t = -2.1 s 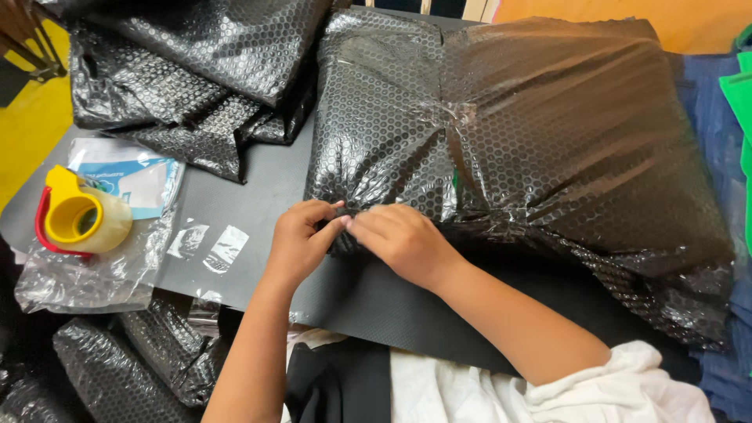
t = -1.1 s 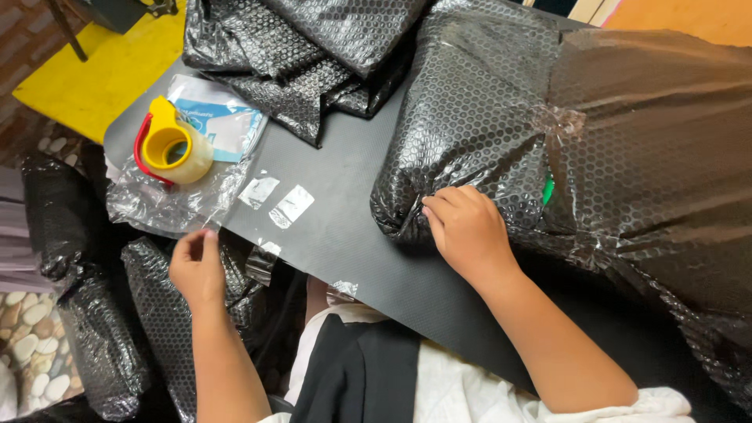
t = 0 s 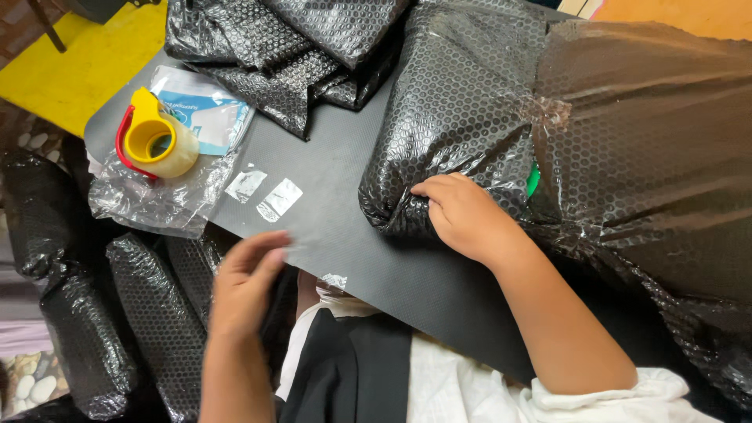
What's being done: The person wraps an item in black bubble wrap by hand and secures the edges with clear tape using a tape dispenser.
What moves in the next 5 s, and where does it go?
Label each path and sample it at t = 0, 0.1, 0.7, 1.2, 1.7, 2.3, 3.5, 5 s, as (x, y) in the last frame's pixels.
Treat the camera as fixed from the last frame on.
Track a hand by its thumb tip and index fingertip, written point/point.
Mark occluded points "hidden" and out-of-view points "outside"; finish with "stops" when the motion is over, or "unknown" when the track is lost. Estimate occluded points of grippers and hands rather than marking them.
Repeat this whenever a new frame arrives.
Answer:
clear tape strip: (303, 249) (350, 229) (405, 195) (401, 190) (405, 183) (406, 192) stops
clear tape strip: (246, 184) (246, 184) (246, 184) (246, 184) (246, 184) (246, 184) (246, 184) (262, 197)
left hand: (286, 252)/(283, 232) (330, 244)/(329, 220) (398, 214)/(393, 185) (400, 212)/(380, 182) (407, 212)/(408, 172) (403, 215)/(403, 170) (223, 193)/(218, 185) (258, 202)/(258, 202)
right hand: (433, 197)/(414, 193) (433, 198)/(413, 192) (416, 195)/(415, 187) (417, 186)/(419, 190) (414, 183)/(428, 175) (413, 216)/(413, 168) (679, 293)/(711, 265) (511, 237)/(533, 194)

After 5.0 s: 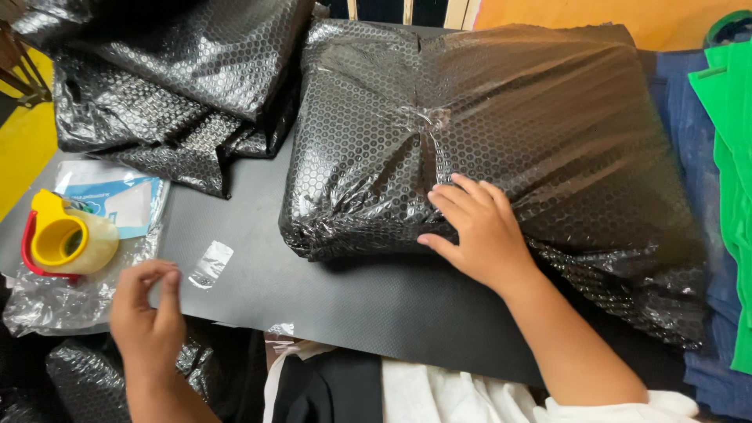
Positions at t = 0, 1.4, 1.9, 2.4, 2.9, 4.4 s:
black bubble-wrapped package: (482, 147) (482, 147) (468, 148) (451, 141) (439, 140) (442, 136)
clear tape strip: (172, 268) (441, 315) (735, 249) (595, 347) (652, 340) outside
left hand: (170, 273)/(171, 273) (427, 325)/(429, 317) (437, 231)/(442, 215) (367, 216)/(377, 190) (541, 307)/(555, 296) (600, 316)/(599, 317)
right hand: (421, 241)/(431, 196) (447, 316)/(451, 311) (598, 305)/(731, 271) (562, 347)/(617, 352) (569, 350)/(657, 358) (599, 297)/(735, 309)

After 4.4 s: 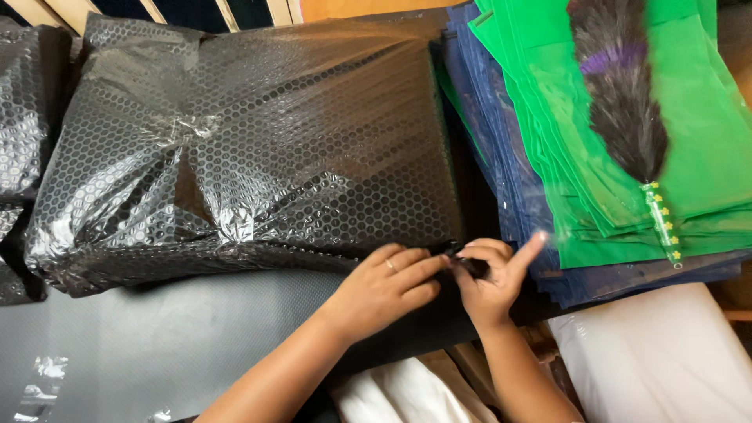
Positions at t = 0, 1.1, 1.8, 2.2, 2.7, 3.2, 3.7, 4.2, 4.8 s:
black bubble-wrapped package: (264, 153) (264, 154) (260, 154) (254, 150) (255, 153) (252, 158) (244, 160) stops
clear tape strip: (548, 223) (459, 235) (493, 239) (489, 191) (485, 171) (503, 170) (469, 188) (418, 213) (419, 218)
left hand: (436, 286)/(436, 287) (434, 289)/(432, 282) (433, 253)/(432, 249) (429, 259)/(423, 237) (423, 241)/(434, 208) (410, 275)/(419, 243) (406, 255)/(411, 227) (403, 258)/(397, 233) (410, 273)/(419, 241)
right hand: (448, 258)/(538, 233) (435, 275)/(468, 255) (421, 267)/(479, 233) (427, 262)/(496, 202) (433, 247)/(494, 194) (431, 240)/(505, 190) (477, 215)/(491, 193) (421, 229)/(431, 212) (415, 226)/(428, 203)

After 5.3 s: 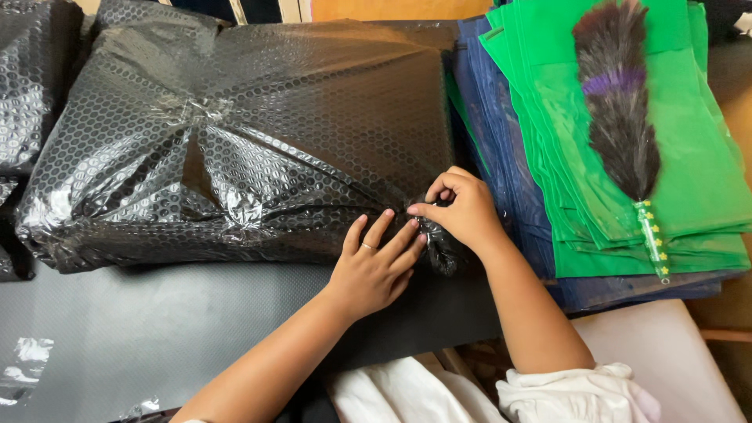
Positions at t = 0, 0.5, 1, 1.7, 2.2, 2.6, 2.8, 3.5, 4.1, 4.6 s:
black bubble-wrapped package: (253, 143) (253, 143) (253, 143) (253, 143) (272, 151) (296, 158) (402, 133) (363, 145) (308, 154) (255, 144)
clear tape strip: (423, 216) (422, 213) (422, 212) (81, 53) stops
left hand: (409, 269)/(423, 239) (420, 276)/(437, 238) (419, 279)/(438, 241) (406, 285)/(405, 233) (235, 303)/(162, 264) (283, 274)/(232, 267) (329, 247)/(291, 244) (206, 227)/(160, 191) (331, 285)/(293, 229) (259, 275)/(169, 244)
right hand: (413, 211)/(429, 198) (412, 194)/(445, 176) (415, 202)/(454, 171) (427, 215)/(451, 164) (436, 136)/(430, 143) (466, 160)/(469, 135) (554, 197)/(588, 149) (301, 289)/(337, 264) (446, 175)/(476, 168) (315, 245)/(357, 209)

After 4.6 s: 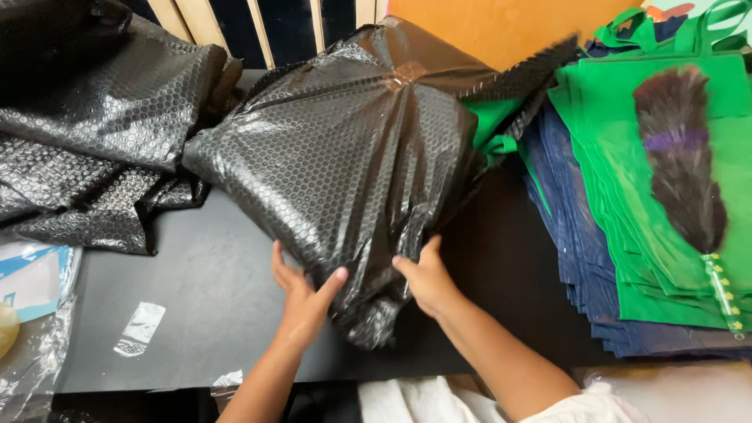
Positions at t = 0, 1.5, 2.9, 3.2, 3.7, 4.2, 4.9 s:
black bubble-wrapped package: (353, 165) (382, 188) stops
left hand: (348, 271)/(276, 237) (225, 254)/(193, 228) (358, 261)/(360, 253) (356, 263)/(361, 256) (358, 267)/(364, 252) (340, 273)/(359, 255) (375, 271)/(382, 254)
right hand: (390, 255)/(426, 229) (550, 292)/(539, 271) (377, 309)/(397, 290) (364, 298)/(374, 281) (376, 288)/(373, 262) (447, 177)/(426, 185) (441, 179)/(446, 177)

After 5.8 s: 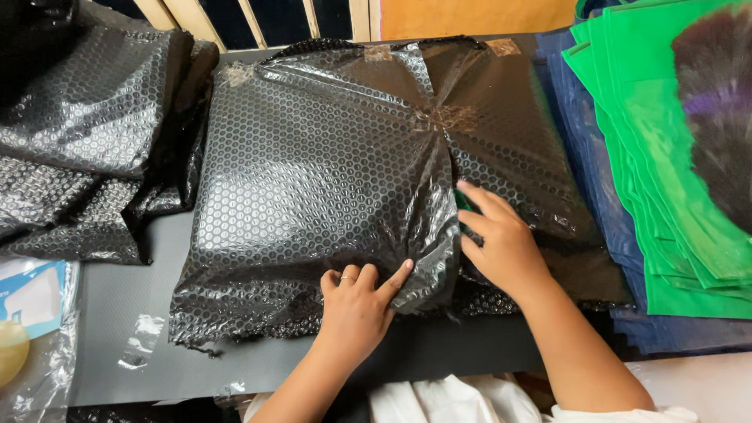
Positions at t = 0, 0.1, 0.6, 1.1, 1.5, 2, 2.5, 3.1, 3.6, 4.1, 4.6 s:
left hand: (392, 305)/(410, 262) (391, 306)/(409, 262) (391, 302)/(406, 259) (384, 310)/(408, 276) (426, 291)/(426, 285) (428, 287)/(425, 289) (420, 294)/(420, 263) (398, 324)/(384, 268) (401, 320)/(396, 265) (396, 297)/(398, 270) (393, 293)/(389, 272)
right hand: (462, 236)/(454, 214) (466, 248)/(471, 210) (479, 277)/(472, 272) (466, 273)/(463, 271) (459, 263)/(453, 268) (472, 276)/(462, 258) (430, 289)/(436, 259) (420, 332)/(416, 288) (456, 286)/(458, 261) (447, 300)/(444, 271) (449, 256)/(443, 259)

